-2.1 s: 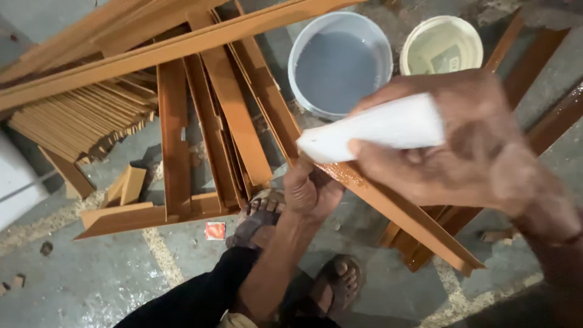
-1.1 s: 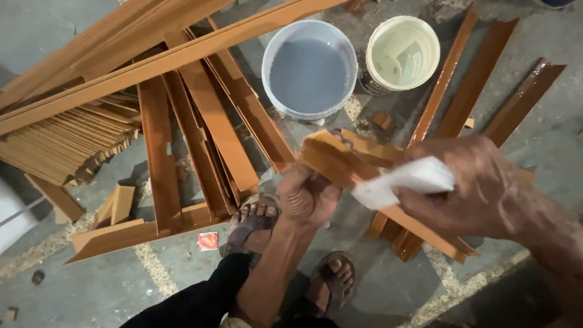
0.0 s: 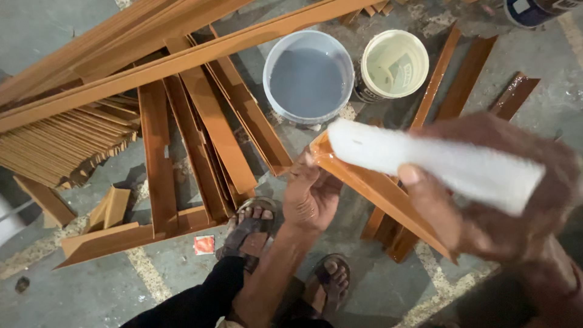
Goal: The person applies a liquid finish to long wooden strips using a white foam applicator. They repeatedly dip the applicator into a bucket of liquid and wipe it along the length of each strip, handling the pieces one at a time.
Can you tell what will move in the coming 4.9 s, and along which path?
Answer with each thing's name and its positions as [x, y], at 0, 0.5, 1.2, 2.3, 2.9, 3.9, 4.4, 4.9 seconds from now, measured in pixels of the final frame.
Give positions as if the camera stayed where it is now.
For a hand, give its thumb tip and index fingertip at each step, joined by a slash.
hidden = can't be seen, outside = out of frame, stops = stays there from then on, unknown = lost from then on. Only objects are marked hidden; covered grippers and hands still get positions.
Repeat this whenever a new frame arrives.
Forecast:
white foam applicator: [428, 162] [386, 188] [384, 184] [398, 210] [382, 203] [390, 117] [386, 126] [423, 163]
orange-brown angled wooden strip: [387, 196] [359, 173] [347, 180] [356, 172] [356, 157] [392, 204] [390, 206] [396, 207]
left hand: [316, 165]/[327, 140] [311, 165]/[317, 148] [316, 176]/[331, 151] [322, 178]/[330, 159] [322, 180]/[328, 165] [327, 174]/[334, 153] [331, 175]/[339, 160] [334, 175]/[344, 160]
right hand: [410, 169]/[413, 165] [397, 209]/[402, 178] [391, 192]/[403, 169] [401, 225]/[397, 195] [385, 211]/[394, 188] [357, 151]/[355, 129] [384, 149]/[384, 130] [413, 187]/[409, 175]

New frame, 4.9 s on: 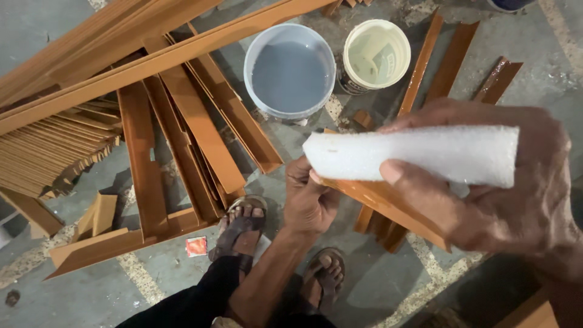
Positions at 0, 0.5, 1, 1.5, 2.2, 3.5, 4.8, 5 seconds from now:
white foam applicator: [410, 154] [441, 138] [406, 124] [381, 103] [430, 150] [438, 172] [426, 185] [438, 207]
orange-brown angled wooden strip: [387, 200] [390, 201] [389, 201] [391, 199] [391, 203] [378, 194] [368, 171] [379, 179]
left hand: [322, 171]/[333, 156] [323, 168]/[334, 162] [322, 172]/[334, 158] [333, 168]/[337, 157] [328, 166]/[336, 158] [316, 156]/[334, 144] [316, 156]/[333, 136] [316, 150]/[334, 132]
right hand: [401, 179]/[396, 167] [423, 156]/[422, 136] [390, 148]/[392, 125] [374, 114]/[380, 90] [408, 170]/[394, 164] [430, 184]/[413, 167] [421, 195]/[419, 171] [441, 219]/[438, 202]

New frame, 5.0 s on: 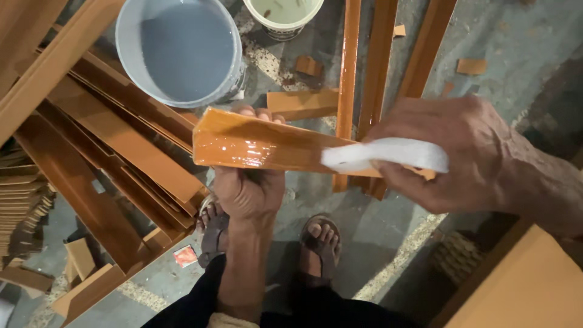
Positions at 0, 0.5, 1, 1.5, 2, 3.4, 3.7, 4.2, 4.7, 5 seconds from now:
white foam applicator: [385, 153] [433, 141] [454, 156] [425, 146] [444, 125] [213, 25] outside [312, 45] [337, 150] [426, 166]
orange-brown angled wooden strip: [308, 150] [317, 134] [322, 117] [319, 118] [309, 113] [306, 142] [304, 138] [300, 136] [271, 125] [309, 99]
left hand: [220, 150]/[236, 118] [351, 155]/[356, 140] [345, 145]/[356, 144] [354, 147]/[359, 138] [352, 146]/[354, 135] [297, 153]/[305, 143] [294, 149]/[302, 139] [292, 146]/[299, 137] [288, 146]/[298, 134] [337, 135]/[348, 127]
right hand: [393, 165]/[383, 147] [426, 151]/[425, 135] [449, 167]/[444, 152] [425, 154]/[420, 141] [416, 137]/[414, 116] [216, 43]/[229, 22] outside [315, 47]/[309, 43] [340, 162]/[335, 132] [424, 173]/[424, 154]

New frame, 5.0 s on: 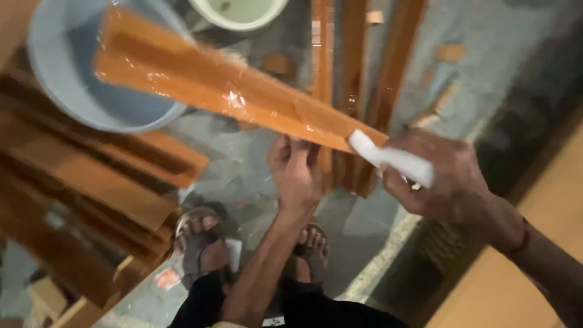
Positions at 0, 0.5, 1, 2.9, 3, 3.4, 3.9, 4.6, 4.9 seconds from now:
white foam applicator: [390, 159] [547, 121] [508, 136] [463, 56] [467, 57] [458, 100] [475, 57] [473, 74] [449, 146]
orange-brown angled wooden strip: [260, 100] [477, 158] [433, 158] [416, 159] [419, 162] [419, 162] [422, 159] stops
left hand: [296, 134]/[307, 124] [469, 155]/[475, 136] [452, 198]/[450, 184] [383, 219]/[399, 227] [384, 218]/[404, 233] [385, 215]/[403, 233] [387, 213]/[405, 231] [389, 209]/[408, 225] [390, 209]/[411, 224]
right hand: [388, 166]/[386, 146] [546, 127]/[539, 128] [511, 141]/[506, 143] [480, 48]/[480, 54] [475, 55]/[482, 53] [458, 103]/[470, 97] [491, 51]/[496, 45] [475, 78]/[483, 77] [441, 149]/[438, 145]

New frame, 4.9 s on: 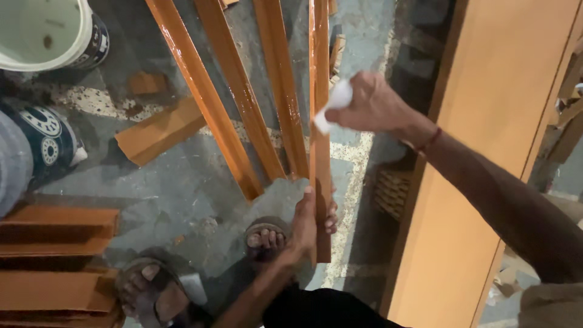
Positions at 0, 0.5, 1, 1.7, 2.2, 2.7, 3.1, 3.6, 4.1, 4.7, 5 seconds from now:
white foam applicator: [334, 103] [321, 5] [324, 44] [330, 99] [322, 38] [333, 100] [332, 96] [329, 80] [325, 107] [320, 138] [335, 159]
orange-brown angled wooden strip: [320, 123] [314, 120] [312, 125] [311, 132] [310, 128] [307, 129] [307, 125] [306, 127] [309, 125] [304, 129] [310, 131]
left hand: [307, 186]/[335, 191] [295, 185]/[326, 191] [297, 187]/[325, 189] [293, 182]/[325, 184] [288, 182]/[323, 183] [284, 179]/[321, 180] [284, 176]/[320, 179] [282, 177]/[320, 177] [292, 177]/[322, 183] [293, 178]/[314, 174] [291, 170]/[315, 169]
right hand: [328, 108]/[323, 106] [335, 7]/outside unknown

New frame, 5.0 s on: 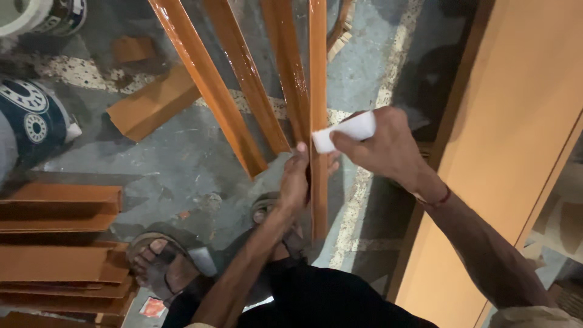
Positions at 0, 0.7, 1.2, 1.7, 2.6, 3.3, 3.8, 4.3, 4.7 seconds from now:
white foam applicator: [344, 130] [341, 60] [338, 12] [347, 141] [332, 121] [330, 8] [329, 53] outside outside
orange-brown angled wooden strip: [318, 100] [310, 76] [309, 75] [311, 77] [310, 81] [311, 89] [310, 92] [309, 86] [307, 87]

